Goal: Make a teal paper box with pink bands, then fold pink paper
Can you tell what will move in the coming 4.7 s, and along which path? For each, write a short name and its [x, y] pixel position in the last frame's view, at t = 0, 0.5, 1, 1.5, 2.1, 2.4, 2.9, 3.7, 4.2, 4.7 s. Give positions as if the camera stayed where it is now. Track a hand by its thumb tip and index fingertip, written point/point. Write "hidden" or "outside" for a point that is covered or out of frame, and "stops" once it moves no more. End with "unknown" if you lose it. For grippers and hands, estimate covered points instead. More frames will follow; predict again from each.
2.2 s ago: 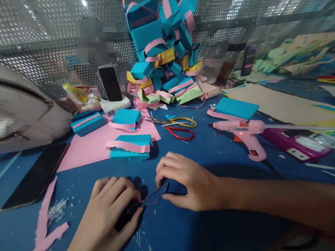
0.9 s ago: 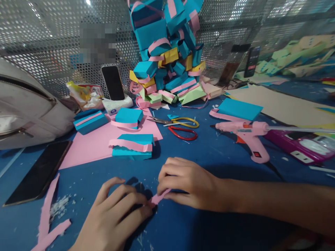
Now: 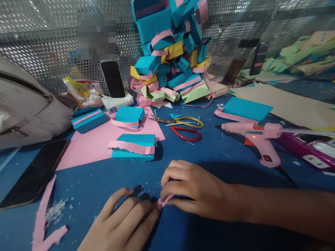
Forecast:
folded pink paper strip: [162, 203] [163, 203] [163, 204] [162, 203] [166, 201] [166, 200] [163, 203] [163, 203] [167, 198] [167, 198]
left hand: [148, 229]/[161, 209] [148, 232]/[163, 207] [146, 231]/[163, 209] [146, 235]/[162, 209] [156, 240]/[166, 204] [153, 237]/[168, 204] [150, 235]/[162, 212] [151, 243]/[168, 215] [153, 237]/[170, 212] [153, 241]/[171, 217]
right hand: [167, 202]/[163, 200] [168, 198]/[163, 200] [169, 195]/[165, 200] stops

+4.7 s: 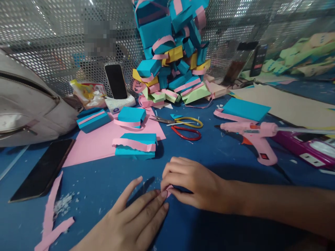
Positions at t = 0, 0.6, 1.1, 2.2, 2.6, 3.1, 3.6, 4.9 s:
folded pink paper strip: [167, 192] [166, 192] [165, 195] [164, 196] [161, 198] [161, 198] [164, 195] [160, 204]
left hand: [153, 230]/[170, 210] [151, 232]/[171, 212] [154, 238]/[169, 212] [152, 244]/[165, 217] [149, 243]/[161, 223] [147, 247]/[161, 221] [156, 237]/[169, 210] [155, 239]/[167, 230]

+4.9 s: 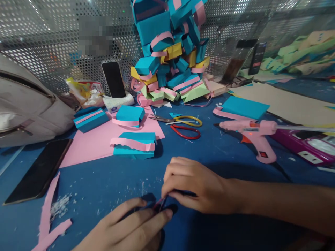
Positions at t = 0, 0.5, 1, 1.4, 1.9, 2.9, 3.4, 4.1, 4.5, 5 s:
folded pink paper strip: [160, 204] [160, 208] [163, 194] [153, 184] [152, 182] [153, 191] [164, 196] [164, 196] [164, 201] [160, 198]
right hand: [170, 190]/[163, 197] [168, 200]/[158, 191] [168, 190]/[169, 192] [167, 176]/[175, 182] [170, 171]/[181, 180] [174, 174]/[165, 178] [175, 180]/[168, 190] [167, 206]/[159, 189] [167, 203]/[163, 199] [167, 199]/[164, 199]

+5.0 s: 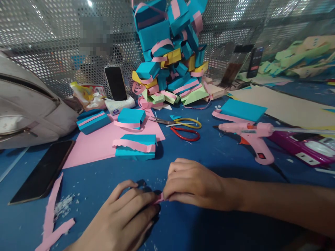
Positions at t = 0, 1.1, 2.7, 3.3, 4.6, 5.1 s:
folded pink paper strip: [161, 198] [166, 190] [160, 215] [162, 232] [152, 250] [152, 250]
pink hot glue gun: [252, 135] [252, 135] [252, 135] [258, 132] [189, 209] [194, 195]
left hand: [152, 211]/[161, 208] [138, 214]/[164, 204] [131, 230]/[155, 225] [131, 240]/[154, 231] outside outside
right hand: [168, 199]/[165, 199] [166, 190]/[167, 192] [287, 167]/[296, 171] [253, 151]/[240, 145] [197, 238]/[211, 234] [202, 220]/[214, 216]

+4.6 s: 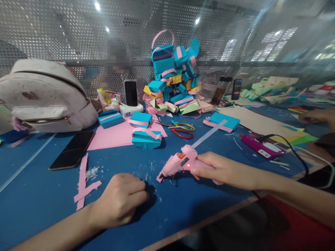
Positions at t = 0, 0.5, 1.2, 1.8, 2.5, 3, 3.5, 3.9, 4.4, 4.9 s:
pink hot glue gun: [184, 162] [188, 157] [196, 148] [199, 143] [203, 141] [203, 142] [201, 146] [195, 153] [189, 158] [188, 161]
right hand: [188, 168]/[197, 180] [191, 164]/[199, 173] [198, 154]/[206, 163] [200, 148]/[210, 159] [204, 149]/[214, 156] [204, 149]/[210, 158] [203, 155]/[198, 157] [198, 161]/[194, 163] [191, 168]/[190, 175] [191, 170]/[189, 175]

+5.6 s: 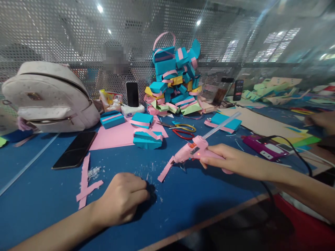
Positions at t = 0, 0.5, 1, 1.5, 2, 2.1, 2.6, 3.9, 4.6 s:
folded pink paper strip: [166, 170] [166, 170] [166, 170] [166, 170] [166, 170] [166, 170] [166, 170] [173, 162] [174, 158]
pink hot glue gun: [196, 151] [198, 145] [198, 145] [200, 143] [198, 144] [198, 144] [200, 143] stops
left hand: [146, 200]/[152, 201] [146, 200]/[152, 201] [146, 200]/[151, 201] [145, 201]/[151, 201] [146, 199]/[151, 200] [146, 198]/[151, 200] [146, 194]/[153, 198] [159, 171]/[160, 174] [160, 171]/[164, 174]
right hand: [197, 157]/[205, 169] [199, 150]/[208, 162] [200, 152]/[206, 161] [200, 149]/[206, 159] [200, 150]/[204, 161] [199, 150]/[203, 162] [201, 149]/[206, 161] stops

